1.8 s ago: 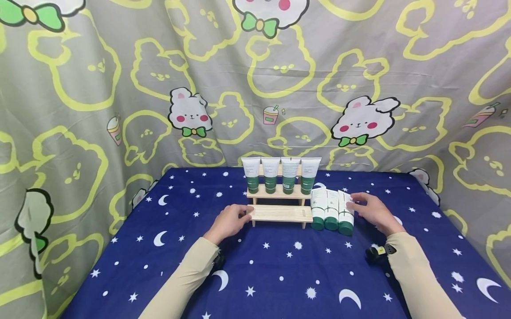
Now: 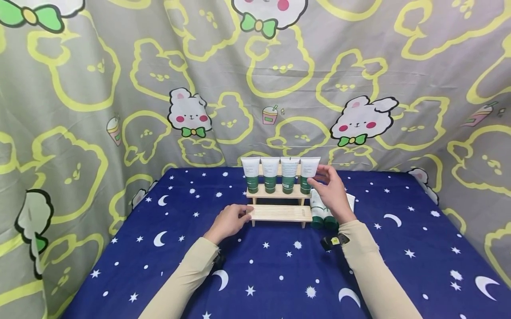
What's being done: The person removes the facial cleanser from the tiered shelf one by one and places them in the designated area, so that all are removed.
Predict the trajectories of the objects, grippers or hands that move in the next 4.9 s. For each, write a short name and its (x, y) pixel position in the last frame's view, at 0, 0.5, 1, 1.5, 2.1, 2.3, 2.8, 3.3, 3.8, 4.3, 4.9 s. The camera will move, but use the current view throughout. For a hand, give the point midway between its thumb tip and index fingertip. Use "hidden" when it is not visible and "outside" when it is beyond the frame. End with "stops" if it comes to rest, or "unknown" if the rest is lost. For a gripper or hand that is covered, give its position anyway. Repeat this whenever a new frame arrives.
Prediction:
white and green facial cleanser tube: (307, 175) (307, 176) (312, 173) (326, 168) (350, 168) (354, 170) (360, 176) (361, 182) (360, 186) (362, 191) (362, 198)
right hand: (314, 173) (312, 176) (317, 174) (332, 172) (355, 171) (360, 173) (365, 179) (365, 184) (365, 187) (367, 191) (369, 196)

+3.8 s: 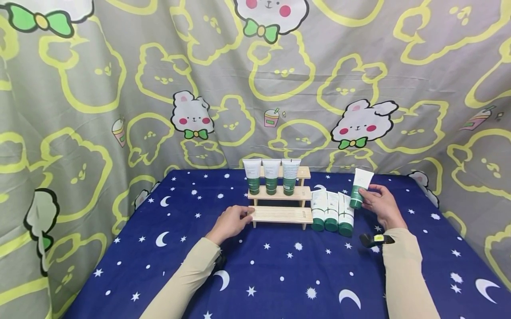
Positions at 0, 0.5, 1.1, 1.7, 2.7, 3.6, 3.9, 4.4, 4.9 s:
white and green facial cleanser tube: (360, 188) (362, 192) (362, 200) (360, 205) stops
right hand: (365, 189) (367, 193) (369, 199) (368, 203) (366, 189) (341, 173) (327, 173) (310, 176) (300, 180)

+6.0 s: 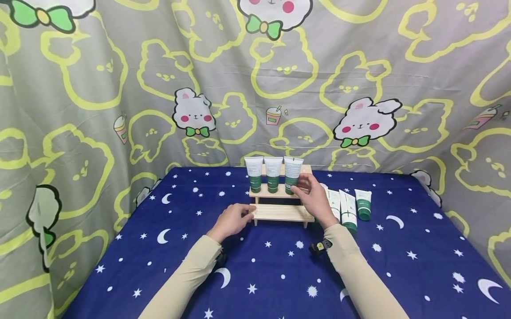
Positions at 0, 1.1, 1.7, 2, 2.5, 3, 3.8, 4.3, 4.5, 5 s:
white and green facial cleanser tube: (292, 175) (305, 168) (324, 160) (338, 160) (356, 158) (365, 160) (379, 169) (382, 180) (384, 184) (385, 193)
right hand: (295, 182) (309, 174) (328, 168) (343, 166) (361, 165) (370, 166) (384, 175) (387, 184) (388, 187) (391, 196)

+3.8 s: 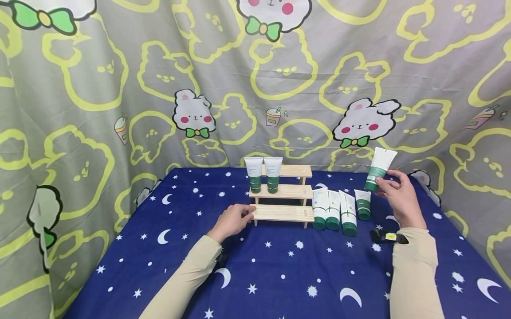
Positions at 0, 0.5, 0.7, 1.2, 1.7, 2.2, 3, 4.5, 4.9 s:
white and green facial cleanser tube: (378, 169) (381, 180) (383, 184) (384, 193) (379, 200) (375, 203) stops
right hand: (383, 175) (387, 184) (388, 187) (390, 197) (389, 201) (384, 204) (384, 207) (317, 170) (294, 171)

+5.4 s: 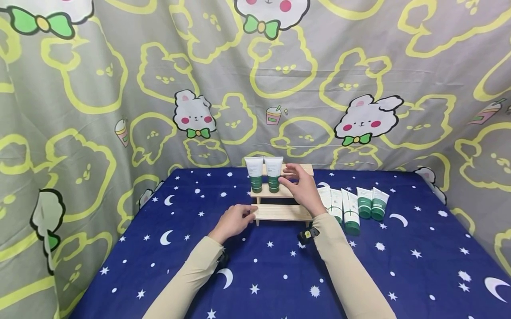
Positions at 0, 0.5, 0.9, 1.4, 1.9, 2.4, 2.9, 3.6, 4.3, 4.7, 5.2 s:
white and green facial cleanser tube: (274, 175) (274, 175) (273, 175) (280, 172) (292, 171) (309, 171) (332, 167) (369, 165) (389, 171) (388, 180) (388, 189)
right hand: (283, 172) (277, 172) (276, 172) (285, 171) (298, 173) (316, 172) (341, 166) (379, 165) (400, 172) (398, 181) (396, 189)

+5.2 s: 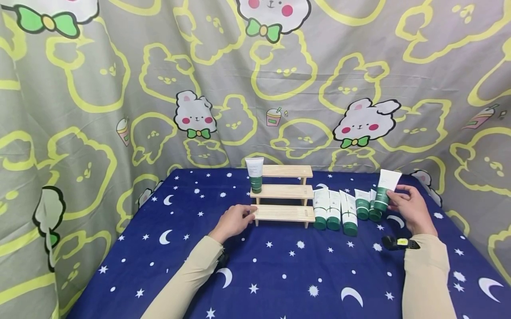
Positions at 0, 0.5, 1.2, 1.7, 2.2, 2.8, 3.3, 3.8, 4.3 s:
white and green facial cleanser tube: (386, 190) (391, 199) (392, 208) (391, 211) stops
right hand: (393, 190) (398, 198) (403, 206) (401, 210) (404, 207) (390, 187) (372, 175) (348, 169) (317, 170)

